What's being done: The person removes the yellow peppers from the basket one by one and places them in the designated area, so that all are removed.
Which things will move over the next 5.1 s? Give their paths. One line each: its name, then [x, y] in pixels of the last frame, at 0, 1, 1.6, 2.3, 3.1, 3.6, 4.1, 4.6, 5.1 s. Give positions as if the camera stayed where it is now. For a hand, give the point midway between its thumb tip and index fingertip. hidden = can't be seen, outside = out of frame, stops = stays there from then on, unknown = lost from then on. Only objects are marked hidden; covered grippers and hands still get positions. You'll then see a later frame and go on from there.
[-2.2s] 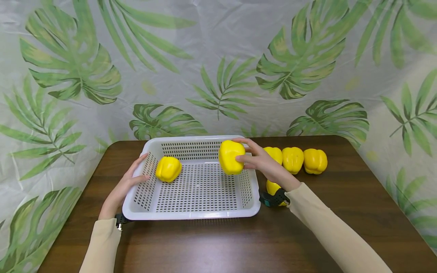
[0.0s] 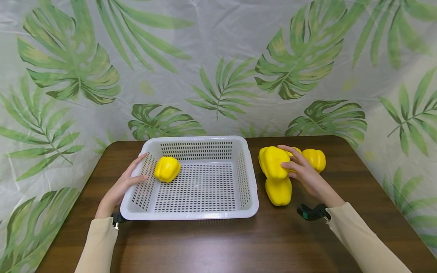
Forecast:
large yellow bell pepper: [276, 163] [294, 169] [303, 174] [305, 184] [303, 188] stops
right hand: [281, 154] [300, 159] [308, 164] [310, 174] [309, 178] [311, 176] [315, 169] [312, 164] [301, 159]

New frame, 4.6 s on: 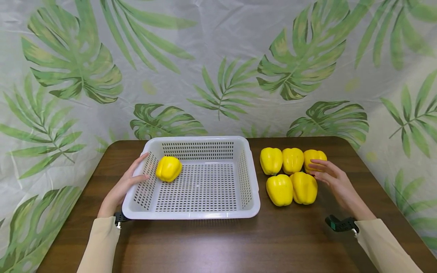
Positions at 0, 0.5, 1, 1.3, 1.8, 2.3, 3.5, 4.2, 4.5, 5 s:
right hand: [314, 165] [303, 160] [286, 157] [276, 154] [260, 150] [243, 147] [207, 151] [192, 157] [187, 161] [177, 165]

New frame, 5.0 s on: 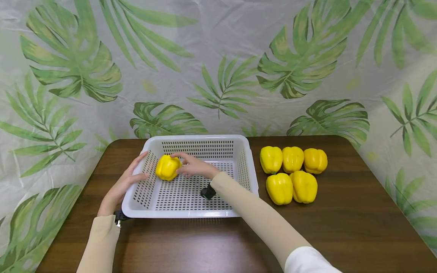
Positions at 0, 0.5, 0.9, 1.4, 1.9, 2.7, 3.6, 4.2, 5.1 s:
small yellow bell pepper: [168, 168] [168, 168] [168, 168] [170, 169] [174, 167] [180, 162] [191, 159] [200, 158] [217, 155]
right hand: [177, 163] [172, 165] [171, 166] [172, 166] [174, 162] [182, 155] [194, 152] [203, 151] [221, 147]

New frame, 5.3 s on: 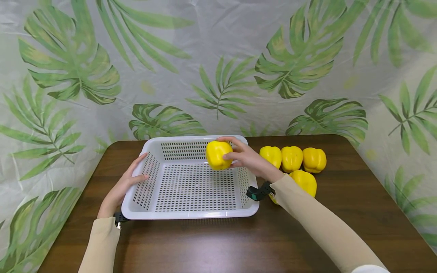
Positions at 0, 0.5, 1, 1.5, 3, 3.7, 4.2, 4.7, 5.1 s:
small yellow bell pepper: [219, 155] [231, 154] [241, 154] [251, 154] [285, 159] [301, 163] [312, 164] [325, 167] [329, 171]
right hand: [223, 148] [235, 146] [246, 146] [257, 146] [292, 151] [308, 155] [321, 157] [334, 160] [338, 164]

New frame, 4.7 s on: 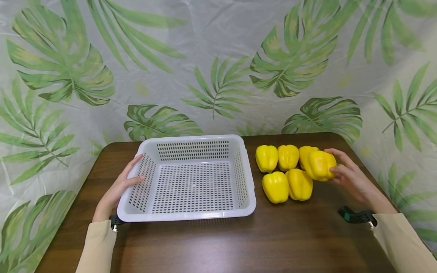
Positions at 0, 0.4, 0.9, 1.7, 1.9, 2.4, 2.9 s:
small yellow bell pepper: [321, 165] [325, 169] [328, 176] [324, 183] stops
right hand: [329, 158] [333, 162] [334, 168] [326, 174] [325, 173] [329, 167] unknown

